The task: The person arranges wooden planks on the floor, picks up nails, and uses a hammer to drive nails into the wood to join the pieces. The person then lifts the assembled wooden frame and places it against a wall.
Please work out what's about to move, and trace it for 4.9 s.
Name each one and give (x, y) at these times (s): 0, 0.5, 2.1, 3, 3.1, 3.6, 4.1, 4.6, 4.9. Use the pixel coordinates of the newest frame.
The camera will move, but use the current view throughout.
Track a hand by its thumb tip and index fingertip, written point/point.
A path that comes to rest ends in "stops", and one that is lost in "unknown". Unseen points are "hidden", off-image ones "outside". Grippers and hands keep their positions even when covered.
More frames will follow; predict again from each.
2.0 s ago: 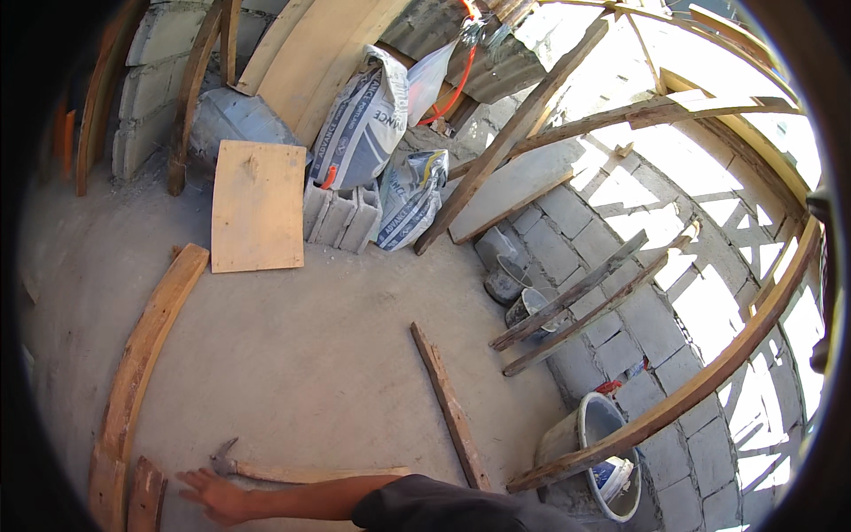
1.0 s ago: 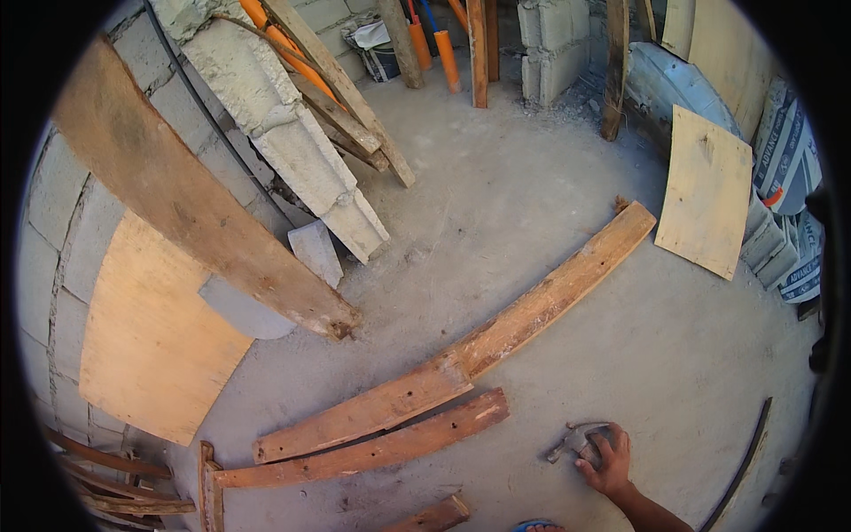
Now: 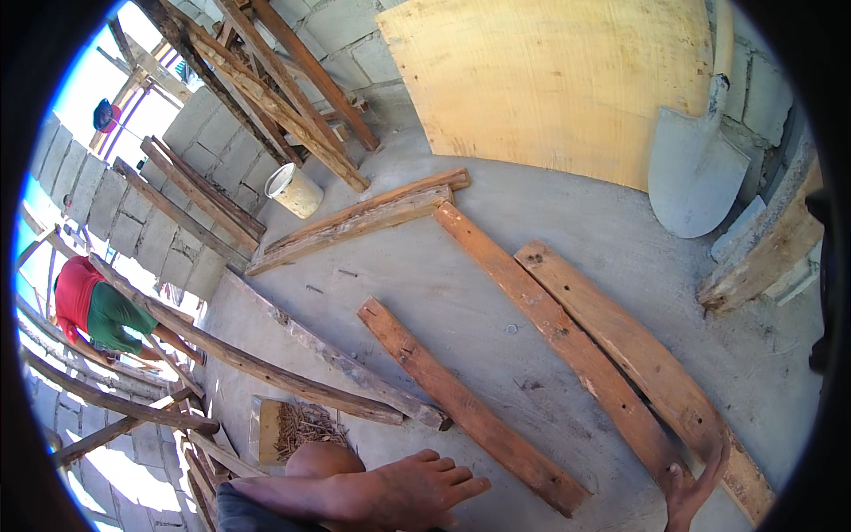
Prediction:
left hand: (449, 519)/(485, 485) (448, 531)/(486, 498) outside outside/(270, 526) outside outside outside (385, 491)/(401, 510) (381, 485)/(394, 508)
right hand: (677, 463)/(717, 437) (675, 449)/(718, 410) outside outside outside unknown

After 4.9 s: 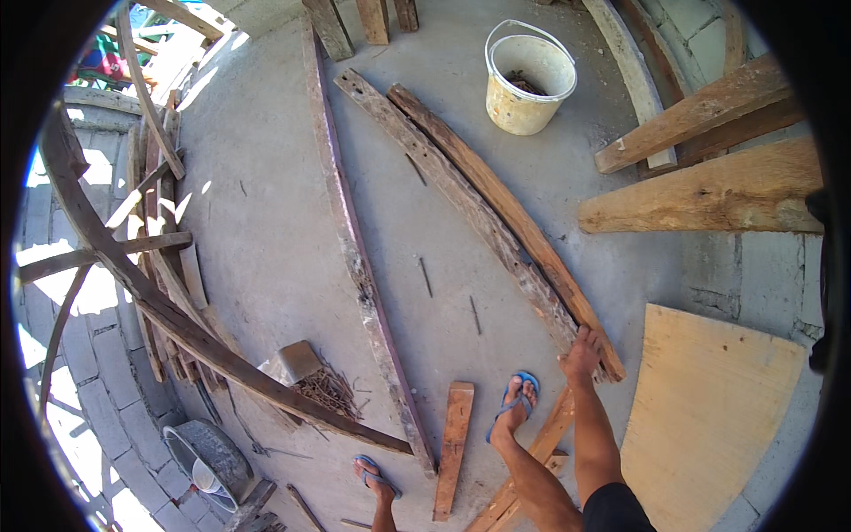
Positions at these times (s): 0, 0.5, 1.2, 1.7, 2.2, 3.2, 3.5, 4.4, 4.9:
long weathered wooden plank: (476, 211) (489, 270) (236, 431) (202, 357) hidden hidden hidden hidden hidden
left hand: (363, 459)/(355, 458) (351, 479)/(346, 475) outside (210, 503)/(222, 501) (116, 302)/(181, 311) unknown
right hand: (560, 358)/(582, 329) (585, 464)/(570, 426) unknown

